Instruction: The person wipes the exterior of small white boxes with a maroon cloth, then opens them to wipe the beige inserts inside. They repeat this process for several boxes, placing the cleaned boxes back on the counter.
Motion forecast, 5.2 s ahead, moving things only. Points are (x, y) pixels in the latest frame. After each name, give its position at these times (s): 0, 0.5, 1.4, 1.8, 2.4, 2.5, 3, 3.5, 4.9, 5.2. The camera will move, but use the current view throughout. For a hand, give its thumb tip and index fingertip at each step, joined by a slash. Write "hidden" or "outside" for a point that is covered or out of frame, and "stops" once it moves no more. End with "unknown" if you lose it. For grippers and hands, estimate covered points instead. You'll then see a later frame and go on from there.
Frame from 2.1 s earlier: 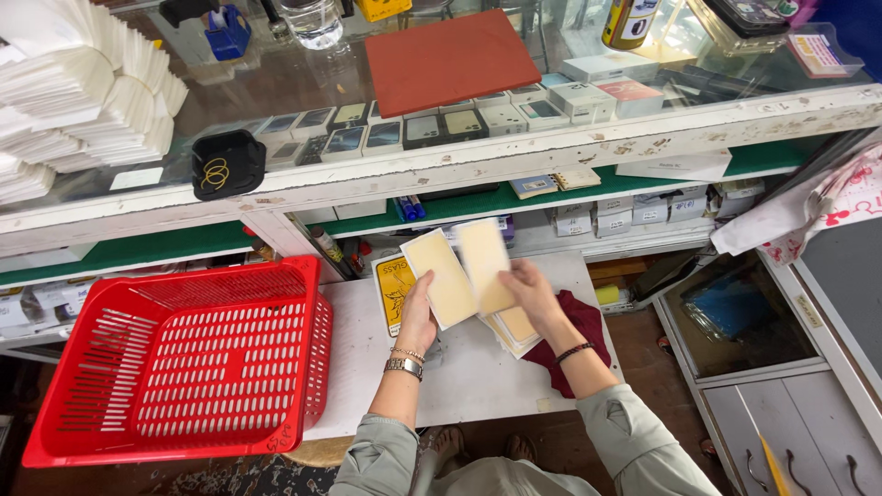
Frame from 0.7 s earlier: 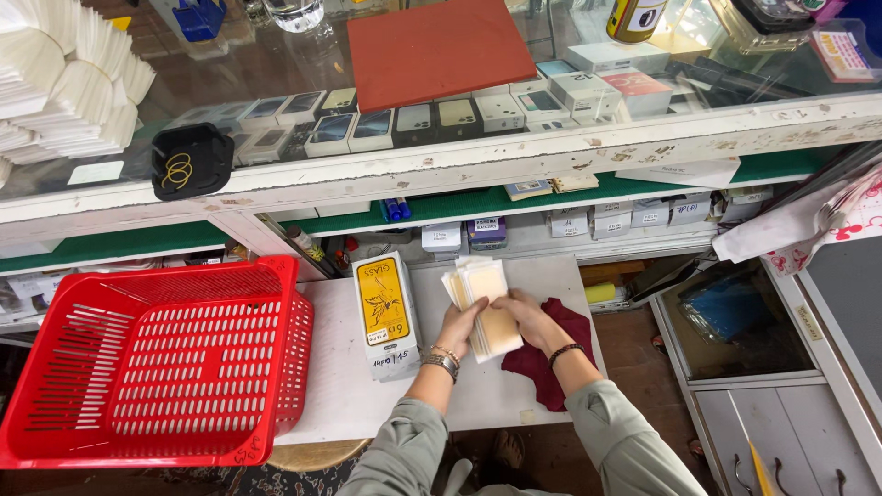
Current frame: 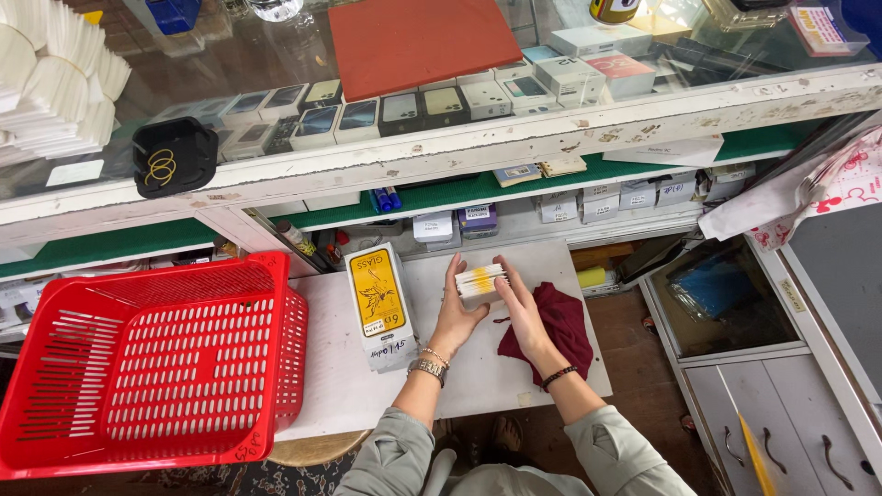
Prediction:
white box with yellow glass label: (379, 302) (379, 302) (379, 302) (379, 302) (379, 258) (381, 254) (368, 252) (354, 249) (387, 258) (387, 255)
stack of beige inserts: (481, 284) (481, 283) (442, 274) (435, 282) (472, 262) (464, 273) (426, 303) (422, 296) (419, 290) (412, 280)
left hand: (487, 308)/(456, 254) (487, 301)/(468, 261) (378, 252)/(368, 257) (351, 351)/(356, 286) (385, 253)/(377, 248) (385, 250)/(377, 250) (379, 254)/(374, 258) (363, 256)/(362, 256) (397, 272)/(394, 273) (395, 265)/(392, 270)
right hand: (504, 280)/(503, 257) (508, 276)/(503, 260) (449, 266)/(439, 268) (441, 271)/(428, 277) (484, 256)/(473, 258) (474, 270)/(467, 261) (422, 300)/(435, 289) (421, 298)/(437, 276) (429, 303)/(441, 268) (425, 292)/(428, 272)

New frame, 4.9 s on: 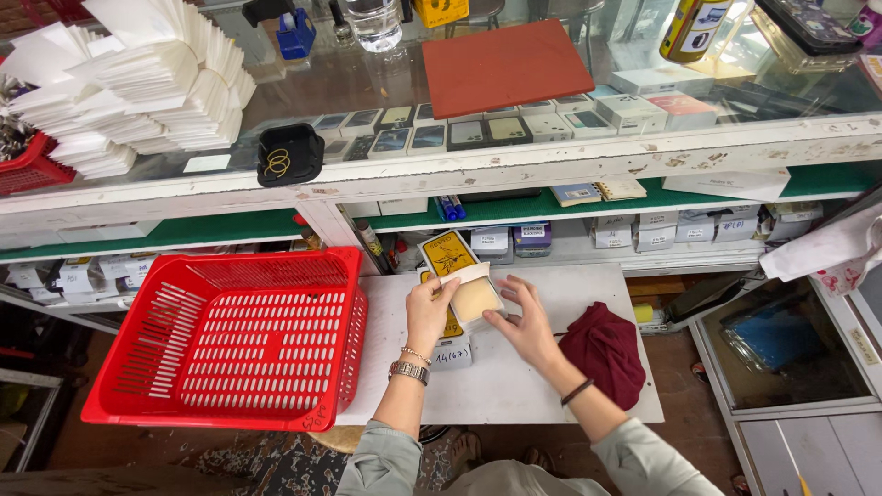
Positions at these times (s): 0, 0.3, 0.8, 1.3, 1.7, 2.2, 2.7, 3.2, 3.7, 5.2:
white box with yellow glass label: (453, 263) (454, 261) (491, 267) (527, 280) (525, 286) (525, 291) (584, 289) (587, 257) (570, 255) (575, 240)
stack of beige inserts: (475, 299) (471, 289) (493, 277) (528, 277) hidden hidden hidden hidden hidden hidden
left hand: (456, 280)/(452, 282) (456, 274)/(451, 279) (477, 251)/(481, 254) (512, 254)/(514, 250) (504, 284)/(513, 257) (504, 274)/(501, 266) (567, 298)/(561, 269) (583, 287)/(569, 261) (564, 270)/(545, 265) (435, 265)/(433, 258)
right hand: (485, 312)/(498, 281) (482, 301)/(486, 282) (499, 278)/(502, 263) (552, 259)/(542, 250) (557, 241)/(540, 247) (545, 270)/(539, 271) (610, 287)/(601, 282) (603, 261)/(599, 253) (581, 237)/(585, 239) (532, 241)/(524, 237)

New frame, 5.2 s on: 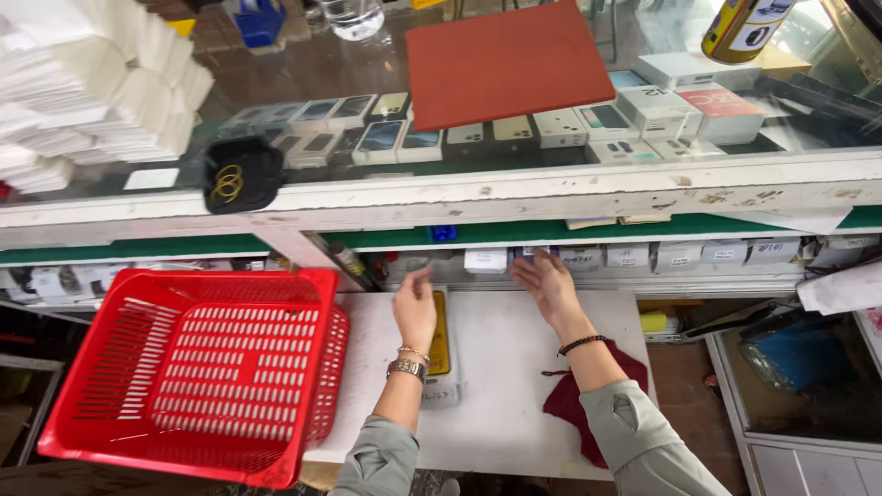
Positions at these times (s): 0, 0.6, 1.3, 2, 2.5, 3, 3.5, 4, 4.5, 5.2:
white box with yellow glass label: (437, 342) (442, 328) (463, 313) (434, 329) (463, 314) (499, 322) (544, 298) (585, 361) (586, 326) (613, 371)
stack of beige inserts: hidden hidden (495, 410) (504, 384) (484, 391) stops
maroon cloth: (593, 395) (593, 395) (593, 395) (593, 395) (620, 413) (557, 364) (579, 375) (630, 337) (636, 379) (609, 289)
left hand: (427, 280)/(425, 271) (435, 305)/(438, 315) (466, 292)/(443, 252) (419, 295)/(432, 299) (440, 292)/(466, 303) (494, 300)/(524, 307) (544, 311)/(525, 301) (572, 328)/(551, 300) (583, 331)/(555, 286) (606, 346)/(587, 291)
right hand: (537, 256)/(528, 248) (465, 321)/(470, 302) (549, 338)/(506, 318) (540, 340)/(539, 330) (567, 365)/(608, 335) (562, 341)/(581, 314) (588, 365)/(596, 328) (632, 314)/(623, 292) (631, 342)/(641, 316) (670, 298)/(619, 296)

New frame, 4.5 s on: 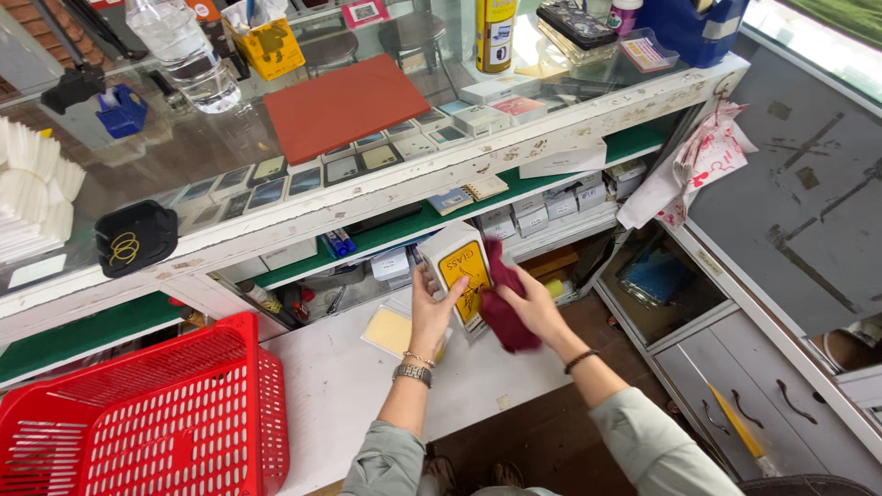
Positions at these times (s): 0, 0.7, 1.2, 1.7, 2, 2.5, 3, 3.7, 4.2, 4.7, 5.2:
white box with yellow glass label: (462, 276) (494, 304) (443, 277) (383, 310) (343, 362) (328, 368) stops
stack of beige inserts: (390, 332) (390, 332) (390, 332) (390, 332) (390, 332) (378, 329) (383, 322) (404, 313) (424, 304) (396, 295) (405, 286)
maroon cloth: (506, 299) (468, 243) (516, 269) (508, 316) (497, 321) (507, 321) (507, 321) (440, 287) (463, 287) (454, 291) (502, 274)
left hand: (467, 286)/(440, 263) (486, 290)/(466, 260) (437, 263)/(407, 273) (363, 290)/(344, 302) (331, 335)/(290, 336) (401, 328)/(397, 342) (405, 324)/(406, 328) (413, 296)/(439, 296) (424, 280)/(438, 288) (394, 279)/(407, 276) (408, 275)/(412, 274)
right hand: (504, 282)/(506, 263) (518, 242)/(486, 253) (484, 262)/(483, 252) (511, 283)/(517, 273) (488, 325)/(497, 288) (408, 328)/(427, 300) (410, 342)/(430, 325) (451, 294)/(454, 264) (468, 286)/(479, 259) (463, 297)/(470, 272) (498, 266)/(508, 258)

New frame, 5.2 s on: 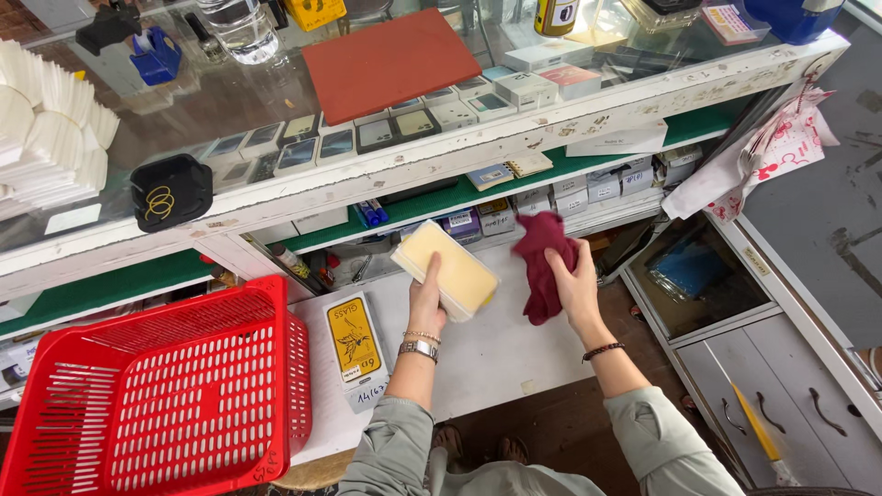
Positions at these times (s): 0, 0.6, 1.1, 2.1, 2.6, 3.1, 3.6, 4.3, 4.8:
stack of beige inserts: (445, 269) (434, 279) (437, 301) (408, 308) (314, 298) (331, 300) (308, 314) stops
maroon cloth: (544, 262) (535, 316) (520, 318) stops
left hand: (438, 252)/(440, 250) (468, 279)/(460, 265) (448, 277)/(452, 274) (418, 282)/(438, 280) (371, 315)/(395, 296) (383, 310)/(399, 303) (391, 322)/(391, 306) (391, 314)/(393, 304) (382, 315)/(387, 305)
right hand: (536, 251)/(547, 243) (522, 284)/(536, 262) (499, 261)/(496, 251) (461, 282)/(465, 262) (455, 308)/(450, 271) (432, 296)/(431, 283) (424, 301)/(431, 282) (423, 305)/(434, 282) (460, 315)/(468, 274)

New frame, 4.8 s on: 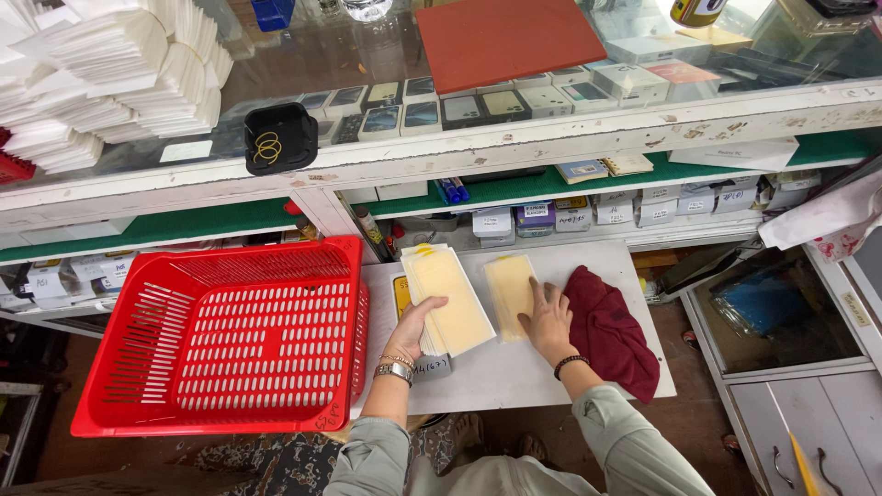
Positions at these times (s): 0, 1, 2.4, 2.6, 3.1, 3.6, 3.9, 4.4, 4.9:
stack of beige inserts: (446, 299) (461, 293) (446, 288) (450, 288) (441, 285) (449, 283) (457, 283) (450, 280) (449, 279)
left hand: (444, 297)/(447, 288) (463, 292)/(466, 284) (441, 277)/(453, 275) (449, 285)/(449, 274) (437, 277)/(443, 270) (445, 272)/(458, 270) (459, 281)/(459, 272) (445, 274)/(449, 267) (446, 274)/(451, 270)
right hand: (519, 311)/(534, 271) (486, 289)/(490, 280) (508, 280)/(513, 263) (520, 309)/(525, 272) (515, 293)/(524, 264) (506, 275)/(506, 262) (521, 302)/(540, 268) (518, 293)/(531, 255) (502, 274)/(502, 264)

